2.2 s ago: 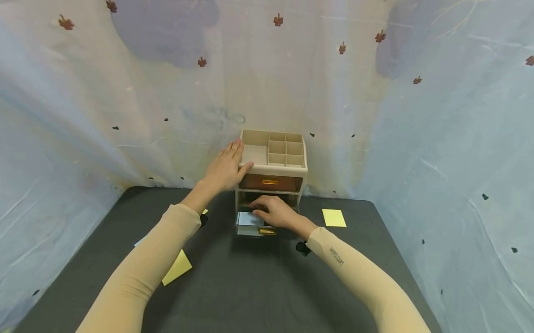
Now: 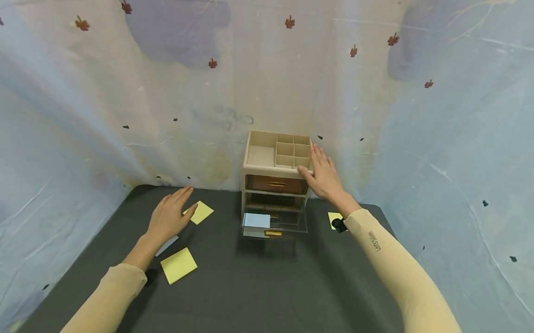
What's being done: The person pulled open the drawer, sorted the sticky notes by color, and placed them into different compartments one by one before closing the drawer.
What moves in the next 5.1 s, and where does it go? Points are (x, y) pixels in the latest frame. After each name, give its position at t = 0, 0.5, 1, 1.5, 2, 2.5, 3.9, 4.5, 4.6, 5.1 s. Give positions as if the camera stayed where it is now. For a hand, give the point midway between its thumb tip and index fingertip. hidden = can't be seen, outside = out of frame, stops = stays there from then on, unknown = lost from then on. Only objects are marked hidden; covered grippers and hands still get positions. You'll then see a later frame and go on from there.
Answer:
blue sticky note pad: (167, 245) (167, 245) (167, 245) (166, 236) (167, 236) (166, 237) (173, 225) (194, 208) (199, 205) (224, 198)
left hand: (190, 198) (171, 209) (164, 226) (164, 235) (166, 237) (164, 238) (165, 215) (182, 200) (187, 197) (211, 189)

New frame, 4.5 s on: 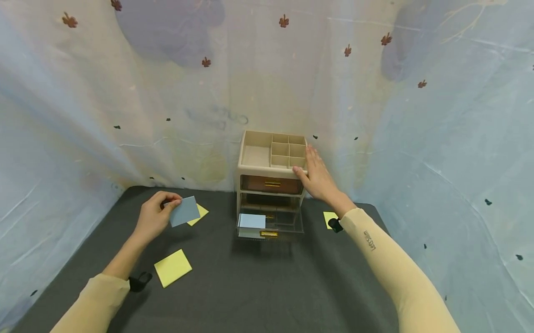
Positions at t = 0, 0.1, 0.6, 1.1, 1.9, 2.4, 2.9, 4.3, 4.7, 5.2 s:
blue sticky note pad: (184, 211) (189, 208) (215, 200) (239, 198) (274, 207) (282, 216) (285, 221) stops
left hand: (176, 201) (180, 199) (205, 190) (231, 188) (268, 198) (280, 205) (283, 213) (278, 222) (279, 221) (283, 211)

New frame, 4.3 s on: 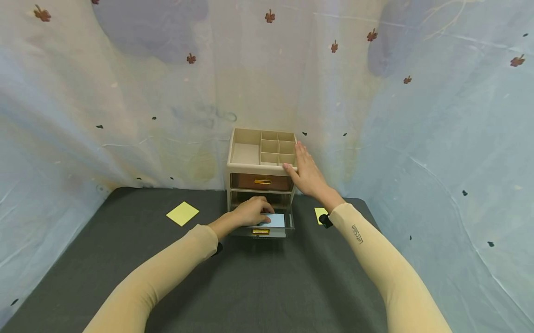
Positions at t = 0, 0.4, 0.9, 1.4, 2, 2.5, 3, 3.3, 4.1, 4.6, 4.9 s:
clear blue-gray drawer with gold handle: (262, 228) (262, 228) (262, 228) (262, 228) (262, 228) (262, 228) (261, 226) (261, 225) (260, 222) (261, 219) (260, 216)
left hand: (269, 219) (270, 219) (274, 208) (273, 215) (266, 235) (260, 246) (256, 241) (256, 238) (256, 234) (257, 229) (256, 226)

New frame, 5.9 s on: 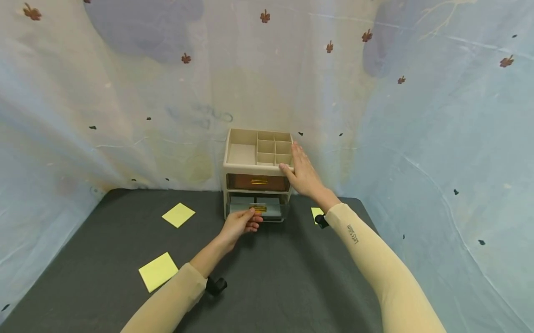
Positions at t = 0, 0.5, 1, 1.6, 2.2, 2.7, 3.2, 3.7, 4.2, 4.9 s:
clear dark drawer with gold handle: hidden hidden (265, 215) (265, 215) (265, 215) (258, 214) (258, 214) (258, 214) (258, 216) (257, 222)
left hand: (255, 213) (255, 206) (254, 201) (254, 202) (251, 219) (252, 218) (252, 217) (252, 217) (252, 219) (252, 228)

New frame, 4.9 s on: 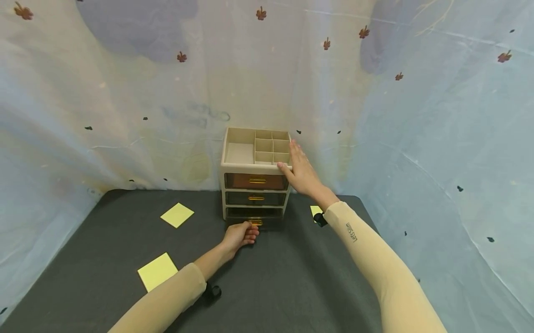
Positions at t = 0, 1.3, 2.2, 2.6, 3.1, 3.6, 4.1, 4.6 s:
clear dark drawer with gold handle: (255, 221) (256, 236) stops
left hand: (251, 227) (251, 248) (250, 249) (244, 249) (235, 249) (218, 247) (191, 243) (173, 247)

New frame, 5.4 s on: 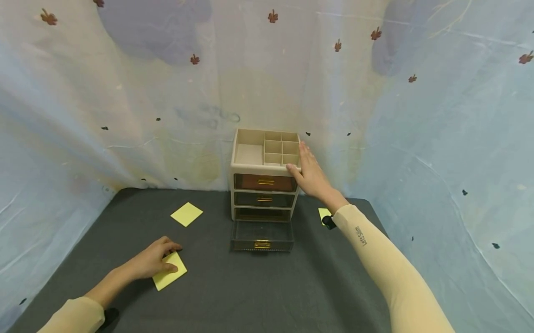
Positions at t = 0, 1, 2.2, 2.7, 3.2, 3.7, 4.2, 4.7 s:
yellow sticky note pad: (169, 271) (169, 271) (167, 270) (177, 255) (194, 237) (214, 226) (231, 220) (246, 218)
left hand: (176, 262) (174, 261) (170, 252) (175, 237) (186, 220) (203, 212) (219, 208) (234, 206)

